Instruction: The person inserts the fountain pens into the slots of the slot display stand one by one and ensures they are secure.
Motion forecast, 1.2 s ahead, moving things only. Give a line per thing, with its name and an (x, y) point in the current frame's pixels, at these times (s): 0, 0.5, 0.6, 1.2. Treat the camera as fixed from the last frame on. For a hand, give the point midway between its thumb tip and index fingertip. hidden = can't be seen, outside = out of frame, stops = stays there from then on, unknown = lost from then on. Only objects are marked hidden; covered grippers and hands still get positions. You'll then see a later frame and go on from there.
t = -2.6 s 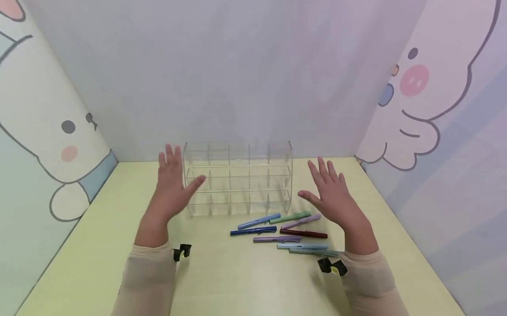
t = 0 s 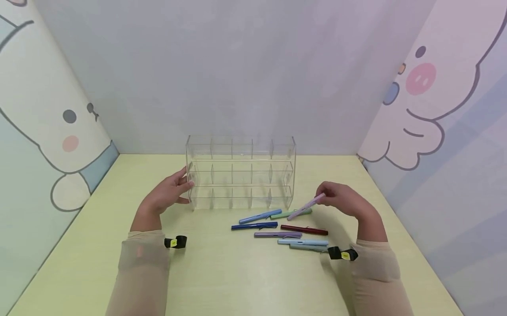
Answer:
light lavender fountain pen: (307, 206) (311, 190) (312, 185) (291, 145)
right hand: (320, 201) (324, 180) (326, 175) (312, 134)

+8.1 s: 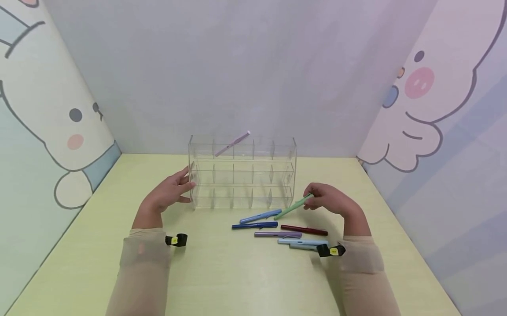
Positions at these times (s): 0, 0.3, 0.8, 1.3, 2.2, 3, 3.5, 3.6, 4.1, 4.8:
light green fountain pen: (294, 207) (297, 199) (296, 191) (298, 182) (315, 163) (286, 132) (269, 135) (267, 137) (262, 139) (255, 143)
right hand: (307, 202) (310, 194) (313, 183) (315, 177) (337, 156) (306, 122) (286, 122) (284, 123) (280, 127) (271, 131)

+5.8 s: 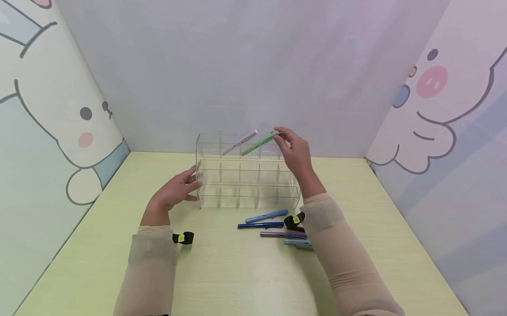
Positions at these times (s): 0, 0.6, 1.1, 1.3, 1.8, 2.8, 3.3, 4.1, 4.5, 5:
dark red fountain pen: (300, 229) (300, 229) (300, 229) (300, 229) (300, 229) (312, 232) (310, 226) (314, 206) (318, 190) (327, 180)
right hand: (274, 131) (295, 125) (337, 139) (343, 154) (334, 195) (322, 233) (321, 231) (322, 202) (327, 180) (343, 166)

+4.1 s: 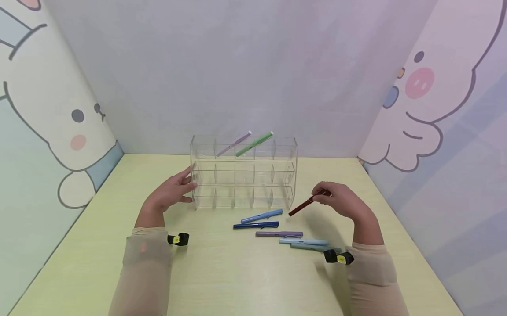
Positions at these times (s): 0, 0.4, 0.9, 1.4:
dark red fountain pen: (307, 203) (311, 186) (318, 175) (317, 156)
right hand: (316, 200) (321, 179) (336, 165) (337, 149)

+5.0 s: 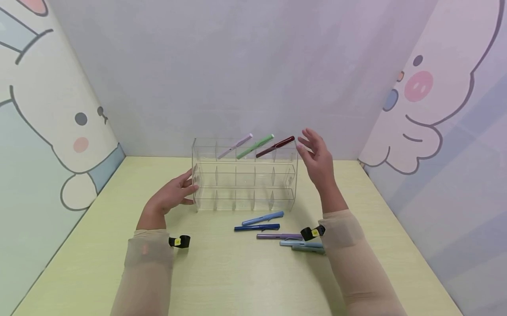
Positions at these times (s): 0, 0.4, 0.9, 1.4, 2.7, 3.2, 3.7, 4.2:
dark blue fountain pen: (257, 227) (257, 227) (257, 227) (257, 227) (257, 228) (254, 222) (252, 214) (251, 201)
right hand: (304, 137) (314, 151) (306, 165) (279, 212) (277, 232) (272, 221) (261, 208) (262, 191)

